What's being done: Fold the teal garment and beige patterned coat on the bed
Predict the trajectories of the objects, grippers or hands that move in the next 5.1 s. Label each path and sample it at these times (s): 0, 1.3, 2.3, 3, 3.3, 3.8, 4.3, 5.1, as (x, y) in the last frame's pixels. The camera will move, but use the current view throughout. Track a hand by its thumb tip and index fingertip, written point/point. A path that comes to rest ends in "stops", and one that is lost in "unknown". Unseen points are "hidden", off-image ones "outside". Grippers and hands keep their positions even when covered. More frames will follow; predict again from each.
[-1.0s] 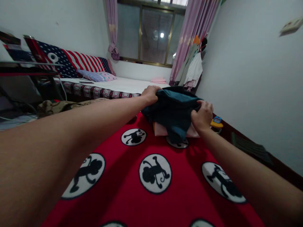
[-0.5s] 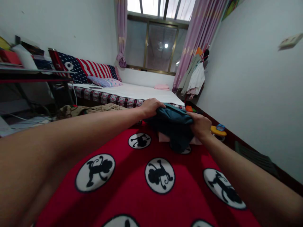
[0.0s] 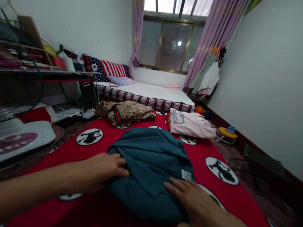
teal garment: (151, 169) (150, 182) (145, 187) (146, 187) (147, 189) (146, 189) (140, 179) (143, 168)
right hand: (175, 210)/(166, 179) (173, 147)/(184, 138) (159, 170)/(156, 170) (174, 159)/(171, 156) (185, 154)/(189, 144) (182, 156)/(178, 157) (174, 160)/(173, 162) (180, 156)/(174, 159)

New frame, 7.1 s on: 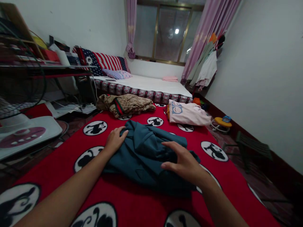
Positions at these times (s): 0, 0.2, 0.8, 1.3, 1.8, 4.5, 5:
teal garment: (149, 156) (147, 157) (148, 157) (149, 157) (152, 157) (184, 105) (186, 106)
left hand: (127, 131)/(126, 128) (129, 131)/(127, 127) (123, 129)/(120, 127) (130, 125)/(131, 125) (134, 125)/(133, 121) (146, 144)/(148, 145) (145, 143)/(148, 145)
right hand: (161, 164)/(161, 144) (150, 153)/(152, 150) (162, 139)/(163, 131) (168, 143)/(169, 144) (181, 138)/(177, 134) (195, 99)/(198, 98) (177, 110)/(174, 105)

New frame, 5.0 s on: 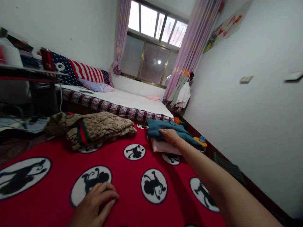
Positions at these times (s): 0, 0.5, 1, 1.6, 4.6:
beige patterned coat: (91, 128) (91, 128) (91, 128) (91, 128) (111, 192)
left hand: (115, 200)/(119, 203) (115, 199)/(119, 202) (115, 198)/(118, 200) (114, 195)/(119, 197) (101, 189)/(99, 168)
right hand: (162, 136)/(159, 130) (159, 145)/(155, 145) (140, 153)/(143, 147) (169, 162)/(175, 151) (171, 197)/(153, 177)

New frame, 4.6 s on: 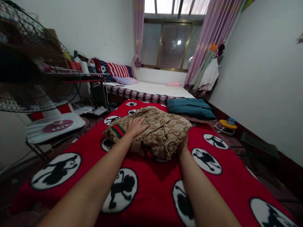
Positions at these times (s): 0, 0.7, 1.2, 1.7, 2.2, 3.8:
beige patterned coat: (151, 131) (150, 132) (152, 132) (151, 142) (137, 153) (140, 160)
left hand: (148, 125)/(144, 118) (146, 124)/(142, 117) (143, 119)/(139, 117) (137, 128)/(136, 138) (145, 124)/(139, 111) (153, 144)/(158, 131)
right hand: (185, 128)/(175, 123) (182, 125)/(172, 125) (203, 132)/(190, 129) (171, 128)/(169, 121) (121, 171)/(117, 155) unknown

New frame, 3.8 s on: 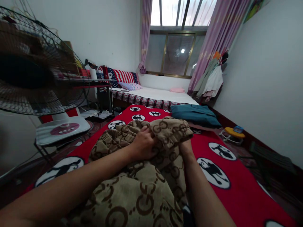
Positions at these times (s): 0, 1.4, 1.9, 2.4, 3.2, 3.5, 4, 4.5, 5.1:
beige patterned coat: (142, 167) (150, 145) (151, 142) (157, 154) (155, 165) (152, 156) (151, 154) (149, 150) (155, 151)
left hand: (156, 151)/(162, 138) (132, 144)/(137, 136) (136, 142)/(136, 142) (139, 166)/(139, 165) (148, 160)/(138, 169) (139, 133)/(139, 125) (134, 116)/(135, 114) unknown

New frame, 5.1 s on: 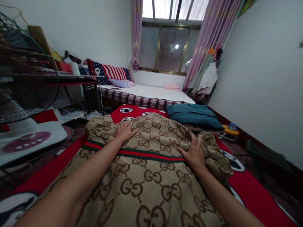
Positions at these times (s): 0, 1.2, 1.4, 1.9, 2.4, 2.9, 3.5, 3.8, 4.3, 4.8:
beige patterned coat: (149, 164) (139, 158) (140, 156) (141, 157) (139, 164) (140, 162) (147, 160) (140, 164) (141, 168) (145, 165)
left hand: (138, 129)/(132, 121) (144, 126)/(141, 117) (140, 144)/(139, 134) (139, 149)/(139, 137) (139, 151)/(140, 144) (169, 156)/(165, 141) unknown
right hand: (179, 145)/(192, 134) (171, 133)/(171, 123) (181, 156)/(181, 148) (192, 168)/(190, 157) (184, 159)/(182, 153) (189, 128)/(196, 121) (198, 121)/(200, 119) (162, 139)/(163, 133) (166, 140)/(165, 137) (180, 143)/(181, 139)

